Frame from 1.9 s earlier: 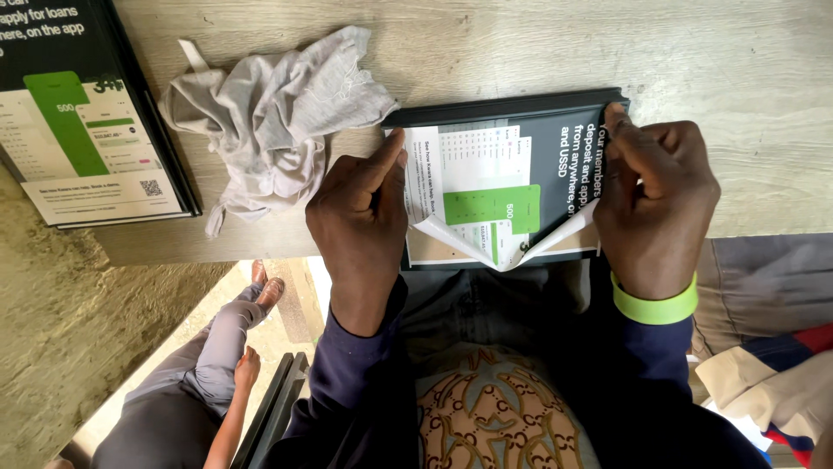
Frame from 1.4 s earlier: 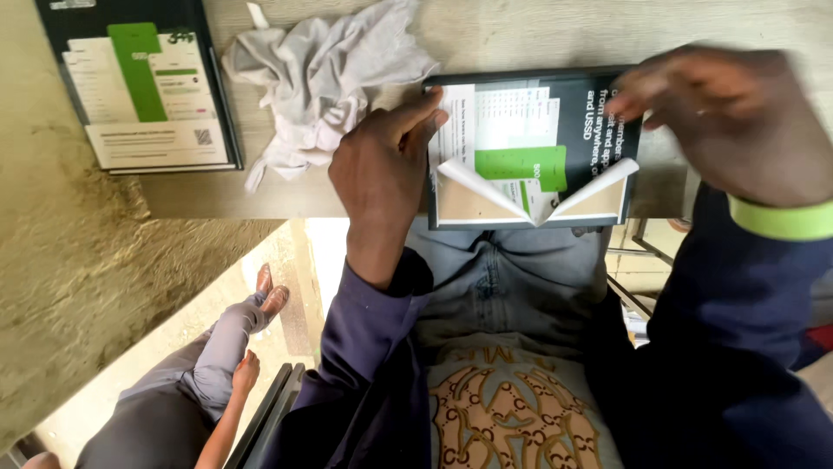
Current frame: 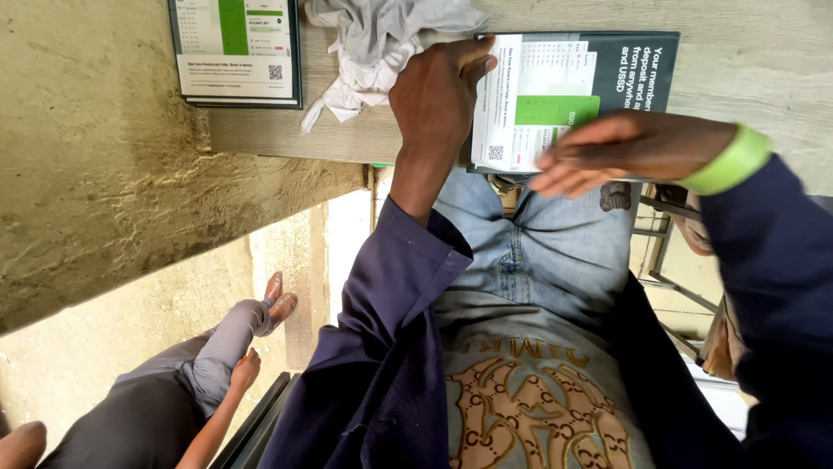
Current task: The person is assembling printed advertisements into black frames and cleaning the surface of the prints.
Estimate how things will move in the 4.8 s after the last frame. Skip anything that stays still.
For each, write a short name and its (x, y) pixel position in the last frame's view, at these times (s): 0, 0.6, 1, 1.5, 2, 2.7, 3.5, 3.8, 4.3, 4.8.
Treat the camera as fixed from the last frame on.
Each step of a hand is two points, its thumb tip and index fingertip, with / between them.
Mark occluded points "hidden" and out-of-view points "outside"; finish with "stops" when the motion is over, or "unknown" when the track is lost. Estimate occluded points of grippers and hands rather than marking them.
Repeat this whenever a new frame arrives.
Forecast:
grey cloth: (397, 17) (397, 17) (397, 17) (468, 57) (378, 281) (438, 183) (544, 119) (544, 105) (548, 106) (557, 104)
white rag: (354, 86) (354, 86) (354, 86) (371, 82) (387, 78) (698, 99) (661, 132) (551, 146) (620, 189) (549, 174)
left hand: (487, 58)/(487, 36) (490, 57)/(492, 35) (488, 58)/outside (367, 49)/(367, 26) (432, 321)/(435, 252) (544, 133)/(472, 190) (536, 87)/(532, 74) (535, 81)/(534, 58) (539, 83)/(532, 59) (536, 78)/(526, 52)
right hand: (571, 155)/(533, 170) (563, 142)/(525, 121) (512, 249)/(465, 264) (494, 225)/(480, 164) (358, 140)/(351, 141) (770, 86)/(788, 60) (675, 168)/(648, 147) (523, 169)/(505, 164) (676, 203)/(652, 167) (573, 163)/(542, 152)

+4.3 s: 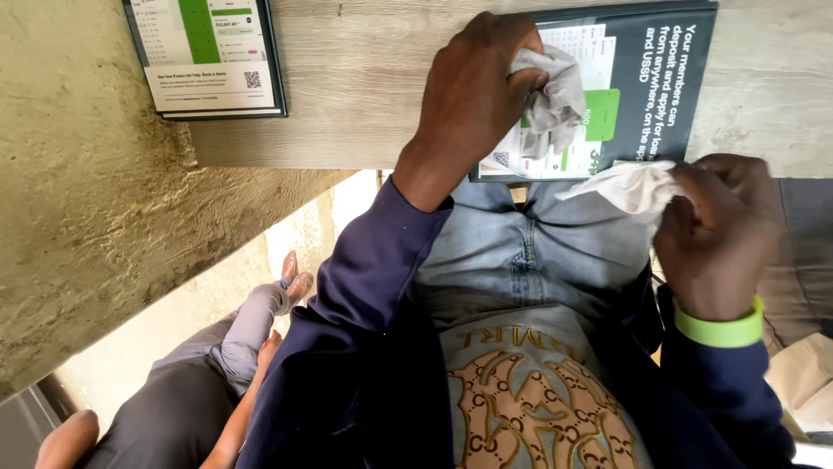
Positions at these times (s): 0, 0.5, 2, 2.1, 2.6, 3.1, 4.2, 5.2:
grey cloth: (553, 99) (557, 95) (549, 171) (550, 177) (548, 184) (549, 191) (549, 175) (566, 152)
white rag: (635, 186) (551, 174) (653, 181) (599, 159) (657, 227) (584, 106) (638, 33) (679, 24)
left hand: (541, 79)/(532, 56) (537, 73)/(524, 47) (500, 146)/(513, 150) (511, 151)/(520, 151) (512, 156)/(518, 151) (501, 160)/(518, 153) (493, 162)/(519, 153) (511, 142)/(518, 122)
right hand: (699, 210)/(672, 170) (582, 170)/(546, 160) (700, 198)/(665, 160) (593, 184)/(578, 180) (701, 205)/(686, 206) (620, 118)/(612, 107) (680, 23)/(656, 16) (666, 76)/(704, 2)

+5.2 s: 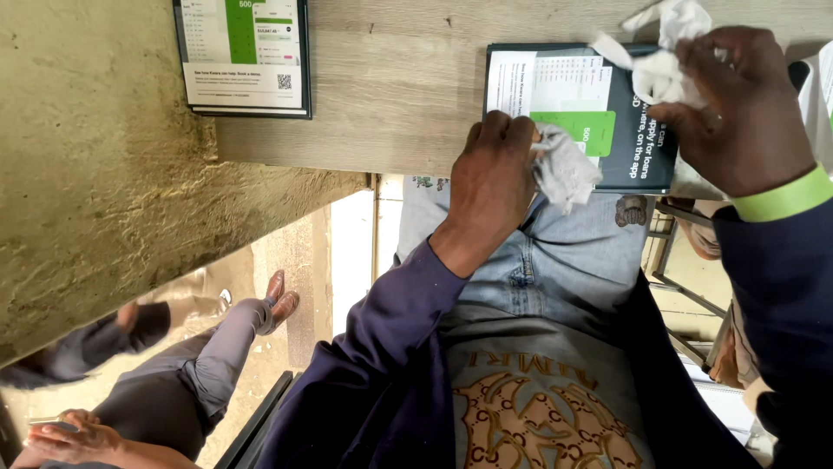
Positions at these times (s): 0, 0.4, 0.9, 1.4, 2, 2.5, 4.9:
grey cloth: (565, 167) (561, 81) (542, 141) (542, 153) (544, 148) (544, 145) (537, 144)
white rag: (664, 63) (646, 55) (607, 62) (487, 82) (628, 47) (664, 63) (664, 63)
left hand: (516, 156)/(524, 138) (510, 68)/(521, 55) (500, 134)/(508, 127) (507, 141)/(507, 134) (496, 140)/(506, 128) (497, 140)/(503, 130) (516, 131)/(509, 119)
right hand: (652, 107)/(683, 47) (686, 80)/(642, 62) (617, 88)/(609, 42) (488, 60)/(472, 65) (620, 72)/(639, 71) (485, 62)/(501, 57) outside

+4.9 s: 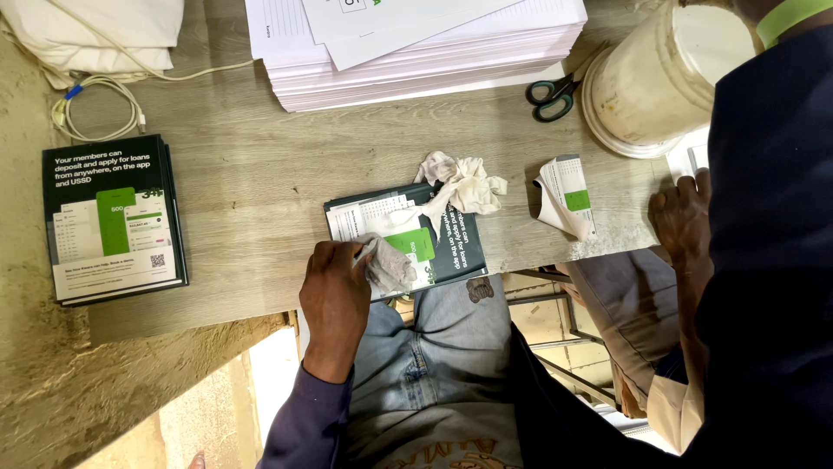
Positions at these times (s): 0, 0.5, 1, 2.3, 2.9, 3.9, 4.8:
white rag: (462, 184) (462, 184) (462, 184) (462, 184) (462, 184) (462, 184) (481, 192)
left hand: (367, 259)/(359, 252) (366, 259)/(358, 253) (367, 264)/(359, 255) (353, 263)/(352, 261) (352, 270)/(352, 265) (356, 267)/(351, 264) (350, 263)/(354, 254)

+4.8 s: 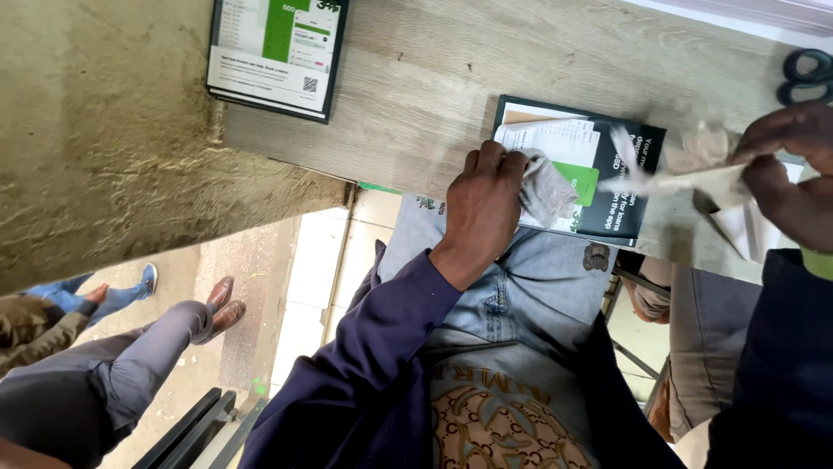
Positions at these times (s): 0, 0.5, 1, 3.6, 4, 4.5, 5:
grey cloth: (547, 189) (544, 200) (556, 205) (557, 99) (532, 175) (522, 180) (540, 175)
white rag: (690, 163) (591, 137) (516, 117) (591, 171) (590, 190) (492, 108) (642, 189)
left hand: (502, 180)/(513, 172) (534, 186)/(530, 172) (539, 200)/(535, 185) (539, 119)/(536, 102) (504, 199)/(506, 199) (503, 219)/(507, 205) (508, 203)/(509, 205)

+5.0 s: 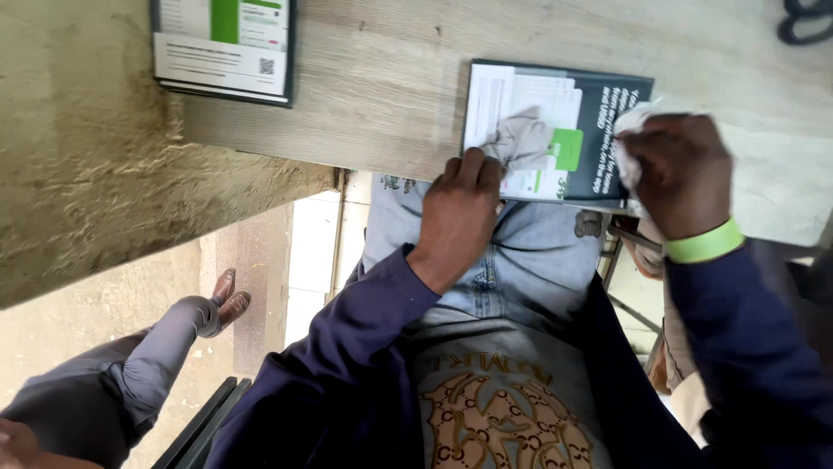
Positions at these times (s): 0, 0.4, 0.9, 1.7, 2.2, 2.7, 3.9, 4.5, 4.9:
grey cloth: (521, 141) (546, 92) (544, 86) (546, 87) (546, 82) (548, 80) (569, 107) (568, 111) hidden
white rag: (633, 146) (521, 202) (485, 209) (466, 205) (511, 178) (463, 205) (583, 250) (591, 215) (514, 214)
left hand: (489, 173)/(490, 176) (504, 122)/(505, 123) (497, 113)/(506, 113) (510, 112)/(502, 109) (517, 108)/(509, 87) (516, 106)/(518, 75) (530, 128)/(529, 124) (517, 123)/(533, 117) (543, 117)/(544, 112)
right hand: (629, 142)/(622, 139) (535, 222)/(506, 220) (514, 201)/(488, 191) (490, 195)/(462, 196) (504, 157)/(514, 147) (470, 183)/(452, 187) (600, 240)/(616, 270) (620, 220)/(604, 206) (525, 206)/(518, 195)

